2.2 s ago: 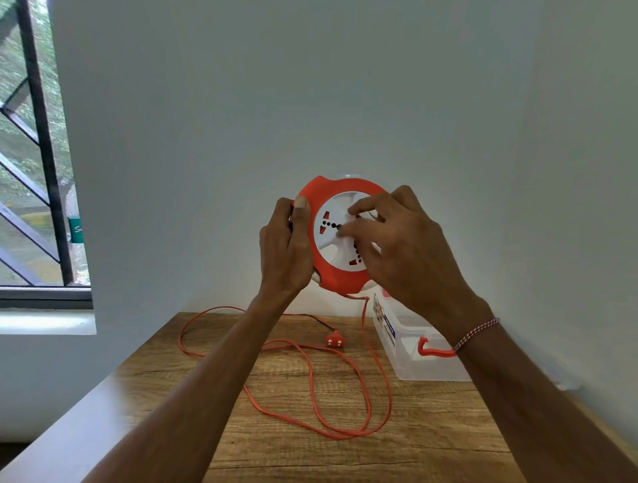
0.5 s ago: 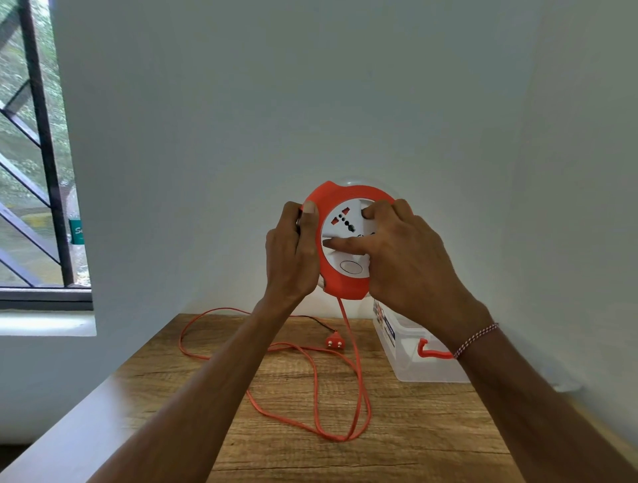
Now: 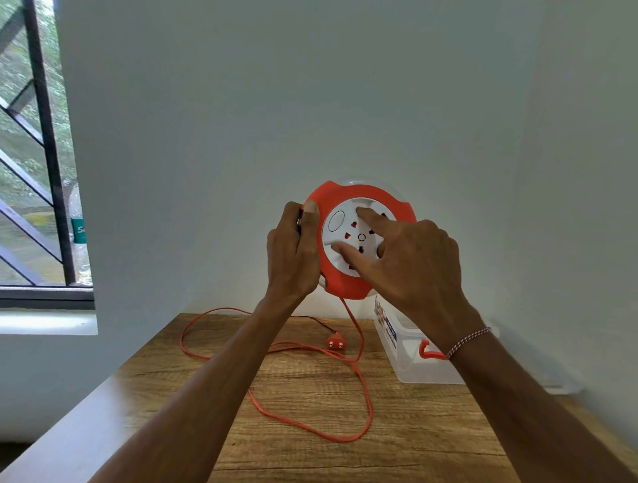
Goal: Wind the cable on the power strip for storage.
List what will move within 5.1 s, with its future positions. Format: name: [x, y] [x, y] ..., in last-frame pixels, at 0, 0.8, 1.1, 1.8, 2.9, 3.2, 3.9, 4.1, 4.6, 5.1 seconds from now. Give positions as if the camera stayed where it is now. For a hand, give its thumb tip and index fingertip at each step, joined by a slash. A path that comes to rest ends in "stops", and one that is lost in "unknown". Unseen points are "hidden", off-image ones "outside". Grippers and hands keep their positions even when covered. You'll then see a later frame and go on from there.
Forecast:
right hand: [336, 242]/[361, 204] [356, 282]/[340, 247] [340, 258]/[353, 209] [359, 273]/[338, 244] [363, 259]/[345, 236] [358, 275]/[339, 237] [340, 249]/[358, 211] [358, 252]/[353, 233] [356, 281]/[339, 237] [337, 253]/[358, 207]

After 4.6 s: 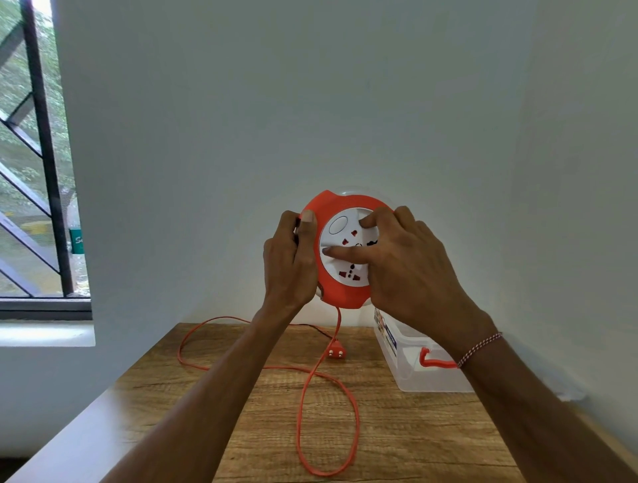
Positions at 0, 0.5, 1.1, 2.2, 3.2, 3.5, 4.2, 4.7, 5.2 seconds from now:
right hand: [355, 290]/[337, 246] [335, 262]/[355, 216] [359, 296]/[337, 262] [354, 261]/[351, 241] [337, 261]/[354, 218] [356, 276]/[348, 252] [339, 274]/[348, 227] [353, 268]/[349, 242] [358, 302]/[338, 263]

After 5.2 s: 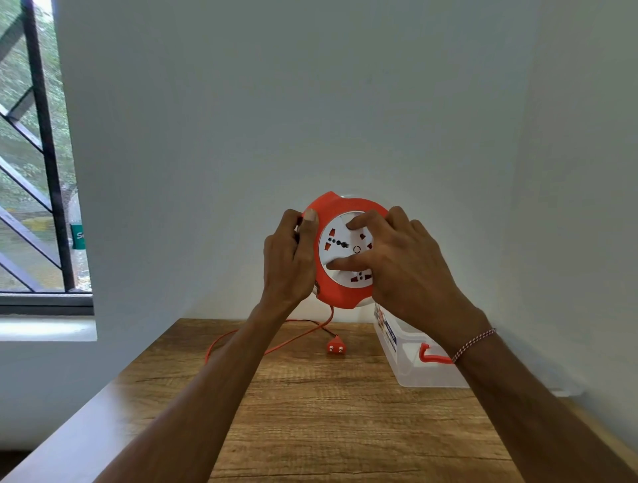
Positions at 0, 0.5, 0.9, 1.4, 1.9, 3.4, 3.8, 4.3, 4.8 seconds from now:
right hand: [358, 298]/[339, 259] [348, 273]/[345, 230] [335, 261]/[355, 220] [358, 291]/[335, 256] [337, 262]/[355, 218] [339, 266]/[354, 220] [354, 252]/[357, 225] [358, 287]/[341, 248] [341, 266]/[353, 220]

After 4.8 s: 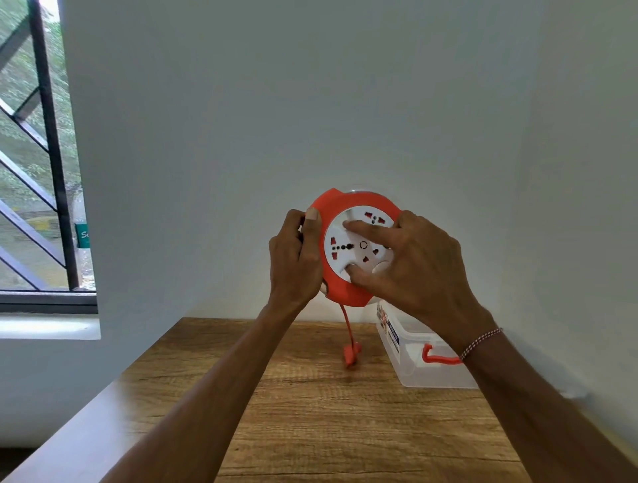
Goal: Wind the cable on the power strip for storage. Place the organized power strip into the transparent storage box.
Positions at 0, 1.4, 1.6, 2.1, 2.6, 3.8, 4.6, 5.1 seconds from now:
red and white power strip reel: [360, 247] [359, 247] [360, 248] [364, 251] [363, 255] [350, 247] [425, 261] [477, 246]
transparent storage box with red latches: [428, 351] [428, 351] [428, 351] [428, 351] [428, 351] [428, 351] [428, 351] [445, 348]
left hand: [312, 213]/[319, 221] [311, 213]/[317, 224] [315, 214]/[320, 225] [318, 218]/[324, 224] [318, 217]/[325, 227] [301, 214]/[308, 222] [355, 233]/[371, 250] [444, 348]/[429, 328]
right hand: [345, 265]/[356, 220] [345, 264]/[356, 219] [364, 265]/[357, 244] [369, 294]/[350, 262] [365, 289]/[350, 251] [350, 252]/[361, 213] [431, 245]/[435, 249] [486, 227]/[487, 233]

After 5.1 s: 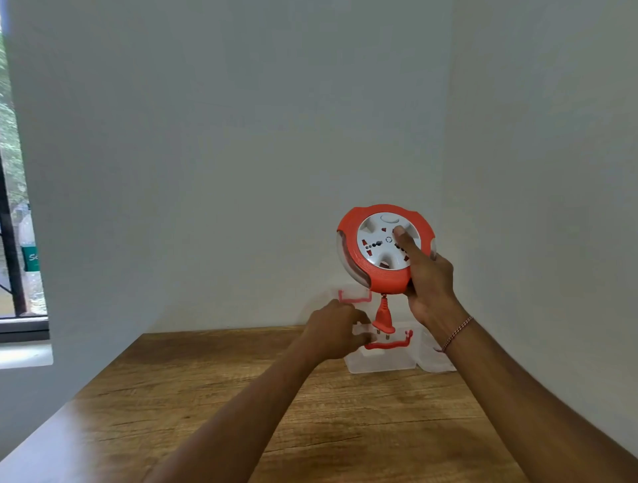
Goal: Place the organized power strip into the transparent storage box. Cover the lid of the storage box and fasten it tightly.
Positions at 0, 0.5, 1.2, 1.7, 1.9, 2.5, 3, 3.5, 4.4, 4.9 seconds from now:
red and white power strip reel: [386, 248] [361, 242] [332, 237] [315, 272] [307, 288] [292, 332] [292, 342] [300, 341] stops
transparent storage box with red latches: [379, 336] [303, 351] [313, 363] stops
transparent plastic lid: [444, 349] [444, 349] [444, 349] [444, 349] [444, 349] [444, 349] [444, 349] [441, 352] [419, 316] [368, 259]
left hand: [379, 336]/[369, 321] [372, 337]/[351, 340] [380, 363]/[347, 347] [280, 357]/[266, 345] [282, 360]/[261, 335] [279, 359]/[256, 314] [278, 359]/[256, 316] [299, 321]/[292, 302] [395, 332]/[378, 289] [289, 223]/[278, 244]
right hand: [398, 232]/[405, 237] [374, 226]/[381, 233] [345, 221]/[354, 230] [329, 251]/[338, 254] [322, 268]/[330, 266] [300, 326]/[303, 323] [298, 336]/[324, 334] [397, 330]/[395, 313] [426, 303]/[425, 301] [403, 216]/[405, 222]

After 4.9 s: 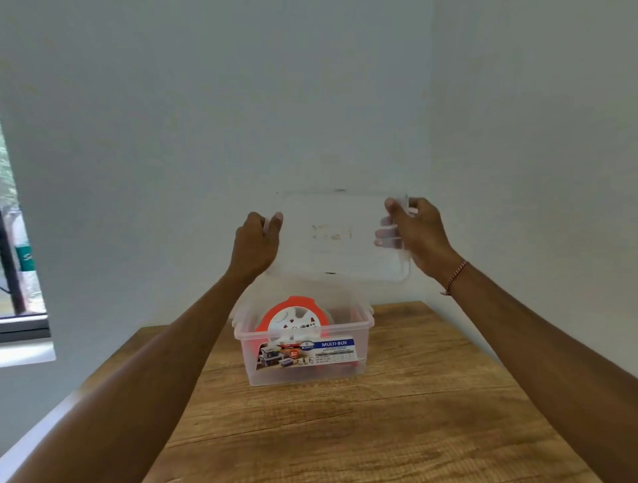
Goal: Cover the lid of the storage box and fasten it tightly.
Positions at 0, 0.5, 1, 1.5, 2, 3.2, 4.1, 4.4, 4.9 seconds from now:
red and white power strip reel: [294, 325] [294, 325] [294, 325] [294, 325] [294, 325] [294, 325] [315, 315] [348, 305] [381, 290]
transparent storage box with red latches: [305, 347] [305, 347] [305, 347] [305, 347] [305, 347] [303, 347] [325, 338] [357, 324] [390, 308]
transparent plastic lid: [337, 235] [278, 307] [278, 319] [276, 319] [266, 326] [270, 321] [312, 306] [357, 288] [393, 269]
left hand: [277, 211]/[267, 232] [251, 289]/[232, 313] [250, 299]/[232, 323] [251, 300]/[247, 335] [258, 310]/[246, 318] [253, 323]/[242, 300] [314, 343]/[302, 302] [346, 328]/[335, 292] [384, 311]/[371, 284]
right hand: [387, 199]/[390, 206] [355, 281]/[354, 284] [353, 292]/[355, 299] [353, 300]/[349, 313] [345, 302]/[352, 303] [354, 306]/[359, 291] [337, 350]/[337, 300] [367, 334]/[368, 290] [402, 318]/[404, 280]

